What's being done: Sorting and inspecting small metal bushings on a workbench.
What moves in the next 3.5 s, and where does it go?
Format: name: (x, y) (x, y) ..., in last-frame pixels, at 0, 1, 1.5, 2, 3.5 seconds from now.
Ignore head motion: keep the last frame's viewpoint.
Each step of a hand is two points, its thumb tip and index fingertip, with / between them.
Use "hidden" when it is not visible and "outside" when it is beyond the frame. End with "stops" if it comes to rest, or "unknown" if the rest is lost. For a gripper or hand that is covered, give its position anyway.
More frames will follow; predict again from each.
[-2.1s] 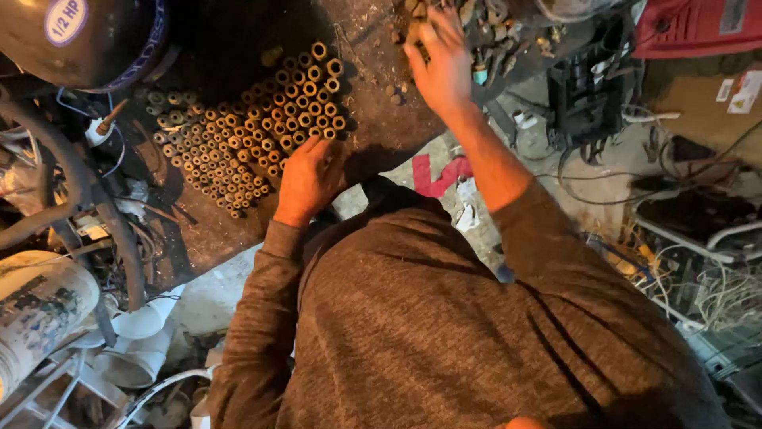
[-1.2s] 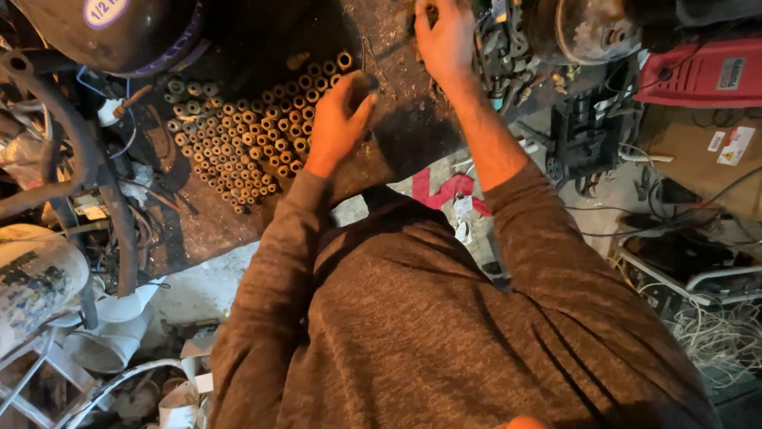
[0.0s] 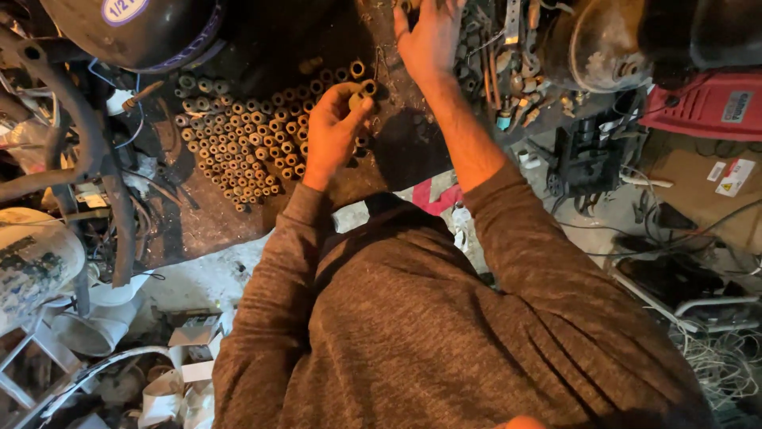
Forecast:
small metal bushing: (356, 102) (322, 149) (304, 202) (286, 247) (315, 225)
small metal bushing: hidden (414, 45) (311, 195) (310, 219) hidden
left hand: (367, 102)/(362, 90) (333, 153)/(325, 138) (306, 196)/(315, 199) (291, 249)/(296, 239) (318, 224)/(318, 197)

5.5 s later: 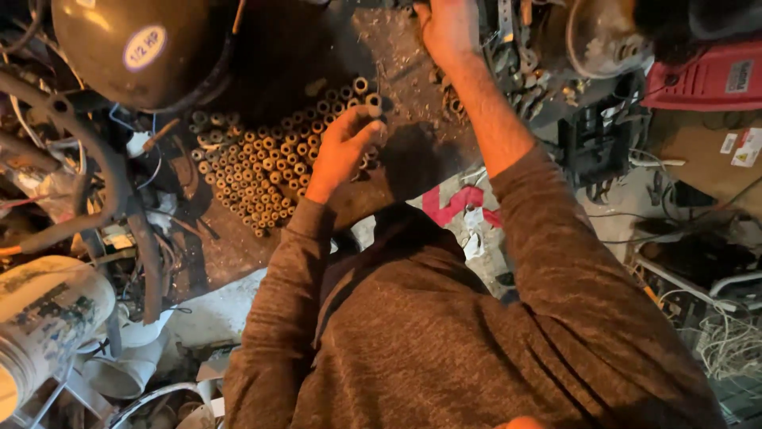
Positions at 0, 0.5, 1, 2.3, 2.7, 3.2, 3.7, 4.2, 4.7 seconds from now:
elongated brass fitting: hidden hidden hidden (327, 14) (307, 26) stops
small metal bushing: hidden hidden hidden hidden hidden (387, 82) (396, 184) (366, 193) (354, 229)
small metal bushing: hidden hidden hidden hidden hidden hidden (344, 188) (329, 244) (353, 242)
left hand: (377, 125)/(379, 114) (404, 37)/(407, 32) (384, 35)/(391, 39) (298, 11)/(314, 36) (314, 19)/(312, 22) (373, 80)/(389, 88) (347, 192)/(352, 179) (343, 244)/(346, 241) (358, 256)/(349, 240)

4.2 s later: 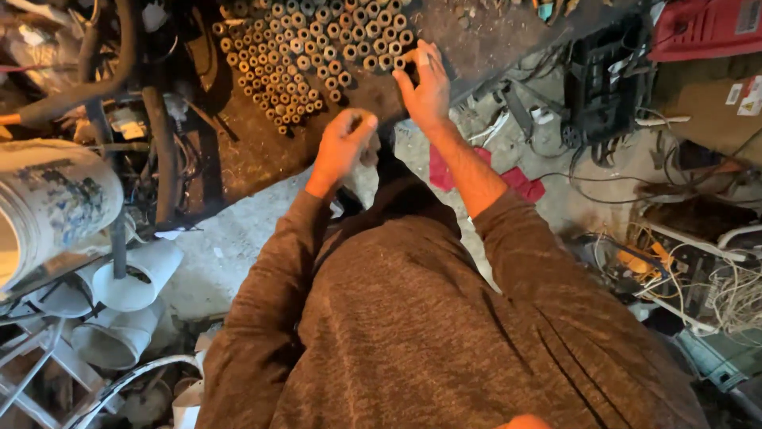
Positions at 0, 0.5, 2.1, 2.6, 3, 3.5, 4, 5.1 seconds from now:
small metal bushing: (400, 63) (393, 78) hidden hidden hidden hidden hidden hidden
small metal bushing: (356, 123) (387, 105) hidden hidden hidden hidden hidden hidden
small metal bushing: hidden hidden hidden outside outside (350, 10) (289, 133) hidden
small metal bushing: hidden hidden hidden hidden hidden outside (413, 42) (403, 109)
left hand: (372, 121)/(373, 124) (394, 117)/(387, 92) (427, 61)/(423, 53) outside outside (351, 20)/(343, 4) (295, 143)/(289, 129) (344, 108)/(333, 85)
right hand: (396, 73)/(410, 56) (404, 110)/(414, 105) outside outside outside outside (411, 53)/(415, 36) (402, 116)/(405, 110)

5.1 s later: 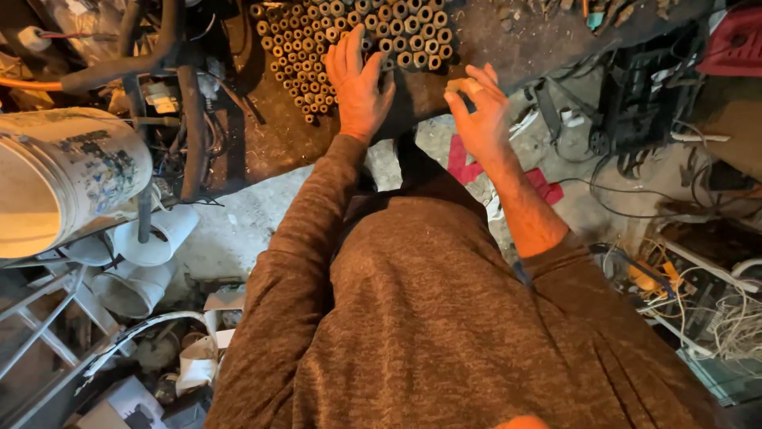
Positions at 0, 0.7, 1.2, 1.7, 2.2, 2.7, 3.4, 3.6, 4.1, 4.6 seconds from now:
small metal bushing: (452, 87) (422, 88) (417, 98) (368, 101) (329, 103) hidden hidden hidden hidden hidden
left hand: (388, 79)/(382, 52) (419, 108)/(417, 79) (407, 119)/(403, 97) (341, 128)/(330, 116) (333, 109)/(322, 99) (330, 116)/(320, 98) (458, 3)/outside outside outside outside
right hand: (450, 94)/(454, 88) (424, 95)/(431, 82) (424, 103)/(429, 88) (383, 140)/(383, 120) (387, 141)/(385, 119) (402, 130)/(403, 107) outside outside outside outside

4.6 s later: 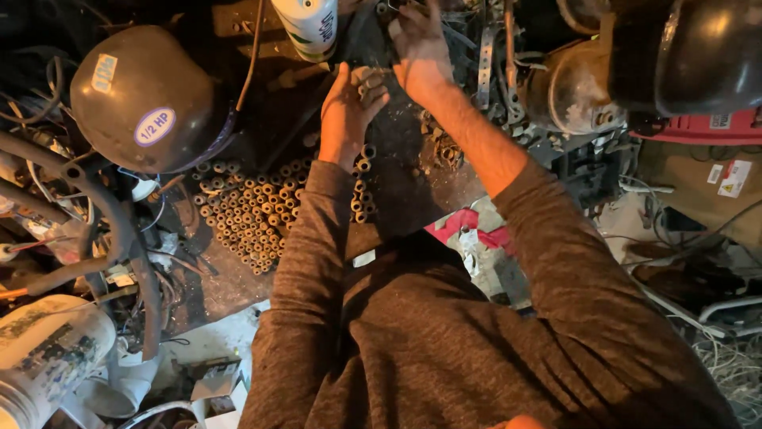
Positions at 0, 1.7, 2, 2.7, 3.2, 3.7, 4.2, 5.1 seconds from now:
handful of metal bushings: (364, 91) (374, 81) (371, 77) (367, 86) (370, 87) (366, 80) (369, 81) (371, 86)
left hand: (341, 67)/(368, 73) (355, 56)/(375, 61) (340, 58)/(372, 62) (351, 66)/(370, 69) (352, 67)/(371, 73) (346, 63)/(368, 68) stops

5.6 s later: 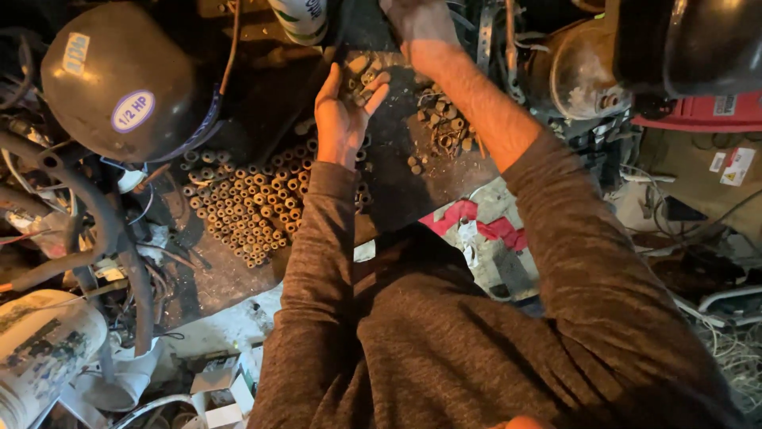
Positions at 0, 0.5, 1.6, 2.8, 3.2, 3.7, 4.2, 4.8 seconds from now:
handful of metal bushings: (363, 79) (323, 137) (274, 322) (283, 295) (288, 292) (291, 294) (295, 294) (299, 286)
small metal bushing: hidden hidden hidden (283, 281) (296, 270) (305, 244) hidden hidden
left hand: (333, 66)/(363, 61) (297, 122)/(326, 116) (254, 315)/(279, 302) (275, 277)/(289, 268) (280, 276)/(299, 266) (278, 279)/(301, 272) (280, 273)/(312, 273) (295, 284)/(308, 267)

